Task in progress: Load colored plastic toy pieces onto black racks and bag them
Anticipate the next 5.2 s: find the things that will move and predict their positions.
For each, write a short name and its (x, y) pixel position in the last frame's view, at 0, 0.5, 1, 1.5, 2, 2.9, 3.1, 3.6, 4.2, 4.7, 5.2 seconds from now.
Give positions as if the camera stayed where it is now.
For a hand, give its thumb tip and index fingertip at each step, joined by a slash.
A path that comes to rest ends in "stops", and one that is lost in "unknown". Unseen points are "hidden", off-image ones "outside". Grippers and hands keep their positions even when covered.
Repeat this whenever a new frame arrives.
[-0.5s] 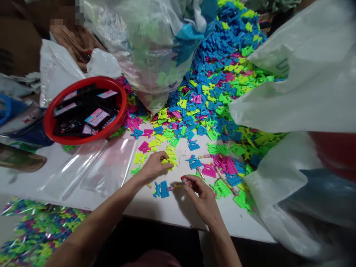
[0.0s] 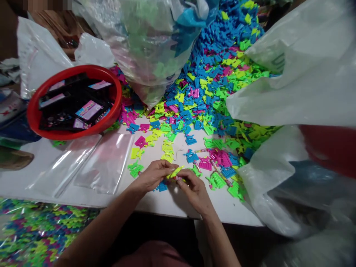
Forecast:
yellow plastic toy piece: (174, 172) (169, 166) (168, 175) (170, 176) (173, 182) (166, 189) (189, 176) (193, 179) stops
yellow plastic toy piece: (167, 156) (167, 156) (167, 156) (167, 156) (167, 156) (167, 156) (167, 156) (168, 156) (159, 156) (156, 160) (166, 167)
striped pink and yellow stick: (179, 179) (184, 177) (181, 178) (186, 179) (185, 181) (178, 191) (182, 190) (193, 189) (206, 188) stops
left hand: (178, 169)/(176, 167) (172, 167)/(165, 163) (176, 176)/(174, 175) (179, 180)/(176, 175) (176, 186)/(176, 169) (164, 182)/(170, 171) (159, 154)/(160, 148) (168, 162)/(168, 152) (165, 158)/(160, 156) (162, 160)/(156, 156) (172, 167)/(165, 162)
right hand: (179, 180)/(175, 177) (184, 176)/(182, 173) (179, 179)/(177, 176) (183, 179)/(182, 176) (183, 182)/(181, 180) (179, 189)/(176, 189) (196, 182)/(194, 181) (204, 176)/(202, 176) (211, 143)/(208, 143) (213, 148)/(209, 145) (203, 152)/(201, 151)

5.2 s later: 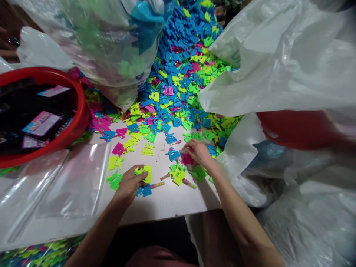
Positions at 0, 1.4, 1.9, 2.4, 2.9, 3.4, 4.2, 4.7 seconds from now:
yellow plastic toy piece: (145, 174) (152, 177) (157, 180) (161, 179) (159, 181) (160, 186) (160, 192) (159, 195)
striped pink and yellow stick: (183, 151) (164, 176) (168, 180) (172, 181) (169, 182) (172, 184) (173, 191) (169, 186)
left hand: (152, 172)/(146, 167) (158, 173)/(153, 168) (163, 178)/(155, 171) (168, 178)/(159, 172) (164, 180)/(159, 174) (159, 180)/(158, 177) (165, 186)/(161, 177) (165, 190)/(163, 178)
right hand: (183, 149)/(181, 148) (167, 176)/(166, 174) (170, 175)/(168, 178) (173, 176)/(171, 179) (171, 177)/(169, 178) (168, 183)/(167, 181) (169, 192)/(168, 189) (169, 186)/(167, 185)

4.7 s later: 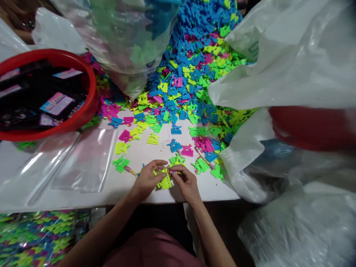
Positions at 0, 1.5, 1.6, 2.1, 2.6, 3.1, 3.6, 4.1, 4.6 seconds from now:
yellow plastic toy piece: (164, 179) (163, 184) (162, 186) (163, 183) (165, 186) (161, 192) (154, 177) (104, 131) (104, 131)
striped pink and yellow stick: (174, 172) (177, 185) (175, 187) (174, 180) (178, 184) (171, 191) (163, 177) (135, 159) (104, 138)
left hand: (170, 175)/(168, 165) (165, 186)/(168, 172) (162, 187)/(167, 173) (167, 184)/(167, 166) (170, 188)/(171, 172) (162, 192)/(167, 175) (164, 176)/(166, 162) (163, 143)/(162, 133) (192, 153)/(191, 145)
right hand: (174, 172)/(172, 171) (173, 186)/(170, 187) (170, 189)/(168, 190) (170, 183)/(168, 183) (175, 189)/(172, 188) (169, 196)/(165, 196) (166, 183)/(162, 181) (215, 169)/(213, 165) (200, 148)/(201, 149)

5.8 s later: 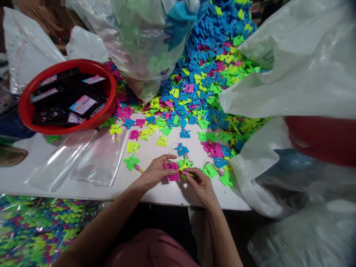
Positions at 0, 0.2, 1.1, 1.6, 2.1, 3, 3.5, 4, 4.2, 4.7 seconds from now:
pink plastic toy piece: (172, 171) (172, 177) (140, 165) (131, 145) stops
yellow plastic toy piece: (162, 141) (162, 141) (162, 141) (161, 142) (165, 144) (170, 158) (159, 159) (148, 155) stops
striped pink and yellow stick: (188, 174) (186, 176) (151, 169) (141, 147) stops
striped pink and yellow stick: hidden hidden hidden hidden (200, 132) (182, 159) (171, 162) (157, 157) stops
left hand: (180, 172)/(176, 159) (180, 172)/(179, 163) (149, 157)/(152, 149) (162, 143)/(163, 139) (168, 141)/(164, 140) (173, 152)/(167, 151) (166, 154)/(162, 151) (151, 137)/(149, 132) (172, 124)/(174, 120) (178, 122)/(177, 119)
right hand: (185, 175)/(182, 171) (184, 177)/(180, 174) (175, 175)/(172, 168) (215, 141)/(211, 140) (195, 136)/(194, 135) (176, 160)/(176, 157) (173, 162)/(170, 158) (217, 118)/(214, 116) (215, 121)/(211, 121) (204, 122)/(203, 123)

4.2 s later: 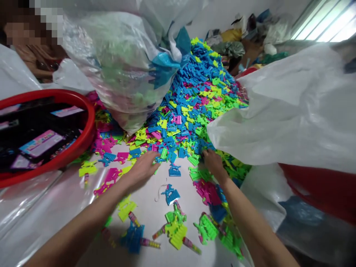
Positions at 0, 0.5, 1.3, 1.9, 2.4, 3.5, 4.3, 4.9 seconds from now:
green plastic toy piece: (164, 154) (165, 155) (131, 205) (143, 237) (146, 246) (123, 227) stops
striped pink and yellow stick: hidden hidden (162, 200) (167, 219) (167, 231) (136, 227) stops
left hand: (160, 163)/(162, 157) (166, 158)/(166, 154) (141, 202)/(135, 195) (155, 230)/(146, 211) (157, 244)/(152, 233) (113, 211)/(113, 194) (166, 155)/(165, 146) (168, 199)/(168, 189)
right hand: (207, 155)/(202, 154) (196, 162)/(195, 162) (156, 208)/(158, 200) (160, 230)/(158, 225) (162, 243)/(158, 244) (227, 166)/(222, 165) (183, 188)/(185, 193) (178, 187)/(178, 183)

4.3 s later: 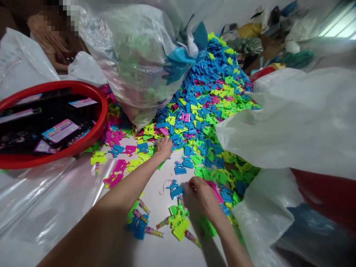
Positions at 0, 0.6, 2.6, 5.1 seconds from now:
blue plastic toy piece: hidden (175, 186) (123, 229) (163, 208)
striped pink and yellow stick: hidden (184, 177) hidden (176, 216)
left hand: (172, 152)/(172, 143) (174, 194)/(173, 185) outside/(88, 257) (132, 149)/(133, 143)
right hand: (187, 185)/(189, 190) (185, 183)/(184, 180) unknown

